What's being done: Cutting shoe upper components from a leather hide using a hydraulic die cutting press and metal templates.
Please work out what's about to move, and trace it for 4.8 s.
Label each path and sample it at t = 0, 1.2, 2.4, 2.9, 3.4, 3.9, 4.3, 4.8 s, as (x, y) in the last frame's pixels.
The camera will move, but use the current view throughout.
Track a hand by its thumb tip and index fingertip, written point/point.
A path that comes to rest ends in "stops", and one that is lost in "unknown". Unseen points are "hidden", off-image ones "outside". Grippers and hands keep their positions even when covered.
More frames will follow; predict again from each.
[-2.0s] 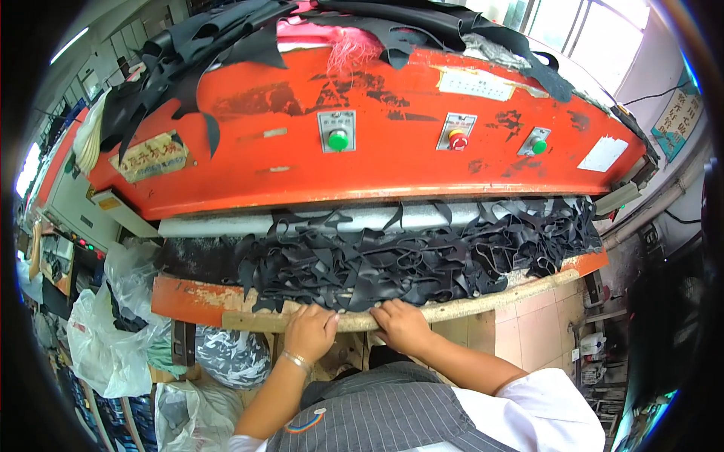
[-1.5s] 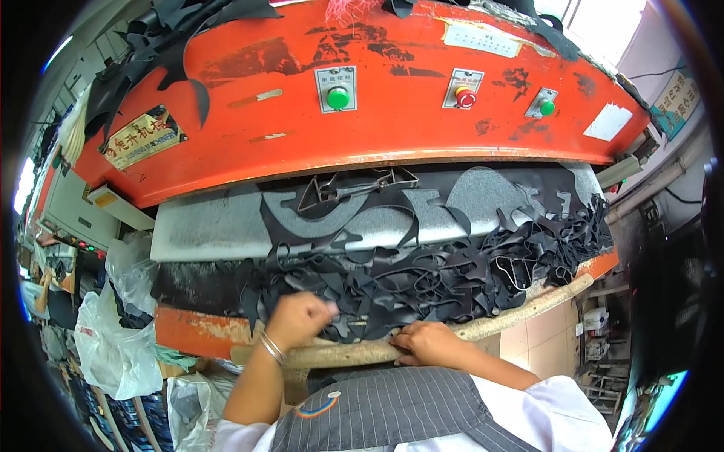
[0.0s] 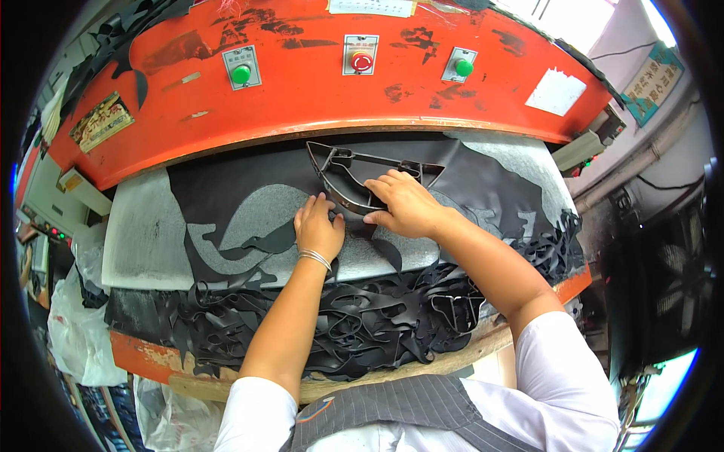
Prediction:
large curved metal cutting die: (368, 179) (366, 183) hidden (376, 199) (365, 185) (407, 143) (401, 160) (401, 158)
sliding press table with wooden handle: (351, 288) (351, 288) (367, 300) (380, 281) stops
left hand: (336, 216)/(330, 203) (333, 224)/(335, 215) (389, 382)/(381, 379) (365, 349)/(358, 348) (286, 180)/(280, 162) (283, 183)/(276, 166) (344, 190)/(338, 174) (334, 187)/(330, 182)
right hand: (370, 220)/(369, 184) (395, 211)/(403, 189) (437, 376)/(434, 359) (437, 320)/(434, 308) (321, 195)/(323, 193) (451, 121)/(450, 117) (433, 156)/(433, 155) (431, 183)/(439, 153)

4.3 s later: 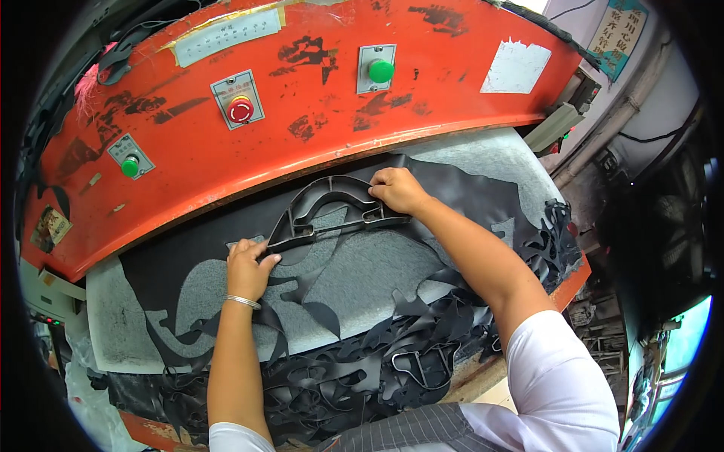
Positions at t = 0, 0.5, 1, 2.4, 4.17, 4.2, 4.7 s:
large curved metal cutting die: (330, 209) (329, 208) (326, 208) hidden (515, 294) (520, 291) (504, 209)
sliding press table with wooden handle: (345, 339) (345, 339) (345, 339) (349, 329) (396, 309) stops
left hand: (276, 259)/(266, 241) (265, 259)/(259, 254) (267, 256)/(262, 251) (359, 437)/(354, 436) (428, 347)/(441, 345) (441, 351)/(453, 347) (425, 236)/(416, 212)
right hand: (371, 191)/(372, 187) (373, 226)/(377, 185) (379, 226)/(382, 185) (397, 431)/(391, 421) (503, 295)/(474, 261) (511, 292)/(484, 263) (495, 256)/(484, 219)

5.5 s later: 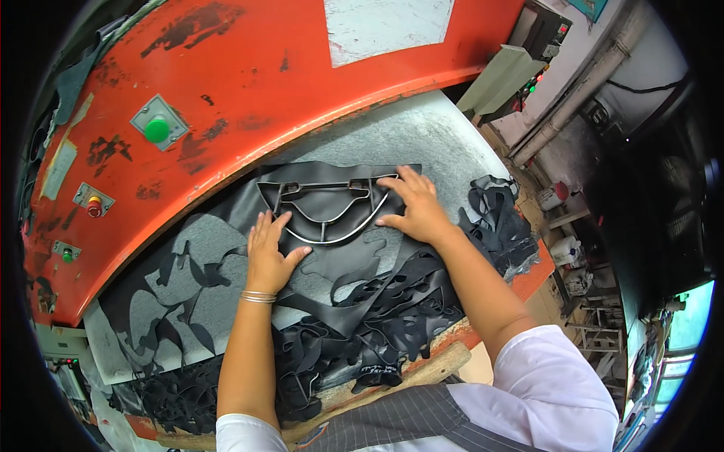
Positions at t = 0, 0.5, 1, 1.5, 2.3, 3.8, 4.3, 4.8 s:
large curved metal cutting die: (325, 205) (331, 210) (322, 210) (307, 270) hidden (476, 167) (317, 372) outside
sliding press table with wooden handle: (334, 316) (334, 316) (334, 316) (334, 316) (299, 313) (247, 337) stops
left hand: (307, 251)/(284, 214) (307, 251)/(286, 231) (318, 249)/(293, 226) (118, 323)/(109, 317) (286, 425)/(283, 425) (273, 222)/(260, 200) (317, 410)/(352, 368) outside
right hand: (379, 225)/(382, 184) (373, 227)/(385, 199) (380, 225)/(391, 198) (300, 301)/(305, 247) (361, 417)/(355, 402) (460, 221)/(489, 175) (378, 432)/(348, 393) outside

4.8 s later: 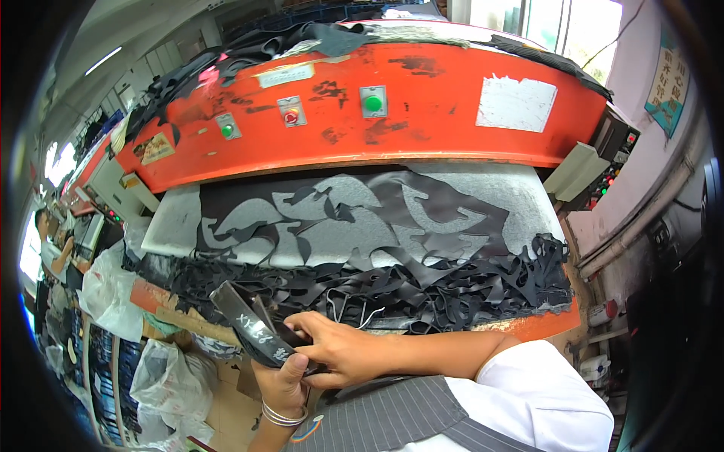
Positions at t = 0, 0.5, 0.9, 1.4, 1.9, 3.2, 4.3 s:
large curved metal cutting die: (258, 328) (244, 422) (231, 426) (275, 308) hidden (236, 283) (236, 283)
medium T-shaped metal cutting die: (353, 311) (353, 311) (353, 311) hidden hidden (337, 297) (437, 193)
bunch of curved black leather cutouts: hidden (236, 431) (234, 441) outside outside hidden hidden
left hand: (298, 361)/(286, 329) (251, 427)/(261, 423) (236, 451)/outside outside unknown
right hand: (311, 381)/(288, 355) (274, 451)/(265, 437) outside/(260, 440) (282, 349)/(297, 340) (261, 351)/(263, 329) (354, 323)/(347, 309) (450, 203)/(455, 176)

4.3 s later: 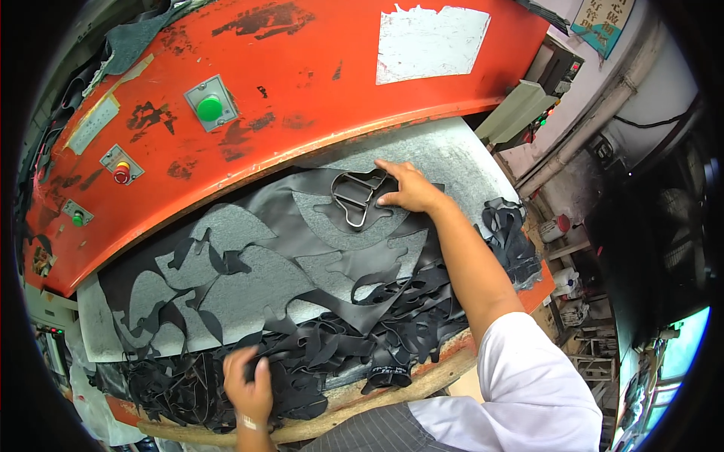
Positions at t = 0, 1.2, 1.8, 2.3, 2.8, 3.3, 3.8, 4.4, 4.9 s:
medium T-shaped metal cutting die: (360, 195) (360, 195) hidden hidden (353, 217) (363, 193) (287, 211) (277, 195) (287, 214)
sliding press table with wooden handle: (328, 322) (328, 322) (328, 322) (307, 329) (302, 319) (300, 328) stops
left hand: (263, 363)/(254, 351) (338, 233)/(329, 224) (92, 292)/(73, 293) (312, 427)/(307, 420) (304, 423)/(299, 418) (298, 250)/(290, 231) (300, 256)/(290, 242) (282, 235)/(275, 224) (239, 242)/(224, 223)
right hand: (380, 204)/(377, 163) (390, 191)/(394, 158) (202, 204)/(226, 188) (340, 426)/(339, 410) (337, 368)/(339, 349) (366, 223)/(380, 219) (307, 248)/(314, 235) (292, 230)/(296, 216) (297, 241)/(301, 204)

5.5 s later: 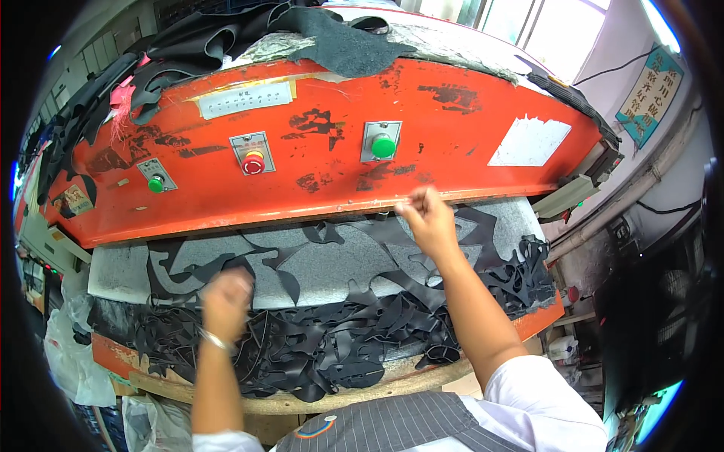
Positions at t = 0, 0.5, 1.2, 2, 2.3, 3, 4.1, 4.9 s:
medium T-shaped metal cutting die: (365, 201) (365, 201) (366, 184) (345, 363) stops
small oval metal cutting die: (442, 354) (442, 354) (442, 354) (432, 346) (427, 284) (382, 226) (386, 223) (445, 204)
sliding press table with wooden handle: (328, 307) (330, 304) (341, 306) (341, 306) (341, 306) (341, 306) (357, 303) (384, 295)
left hand: (247, 286)/(244, 278) (350, 388)/(347, 384) (347, 216)/(339, 196) (325, 305)/(323, 295) (369, 292)/(368, 281) (252, 285)/(255, 282) (392, 388)/(382, 374) (389, 258)/(380, 232)
right hand: (397, 205)/(410, 198) (374, 240)/(379, 233) (373, 205)/(382, 207) (431, 354)/(429, 332) (427, 297)/(426, 279) (387, 242)/(389, 210) (396, 387)/(396, 369) (434, 198)/(434, 191)

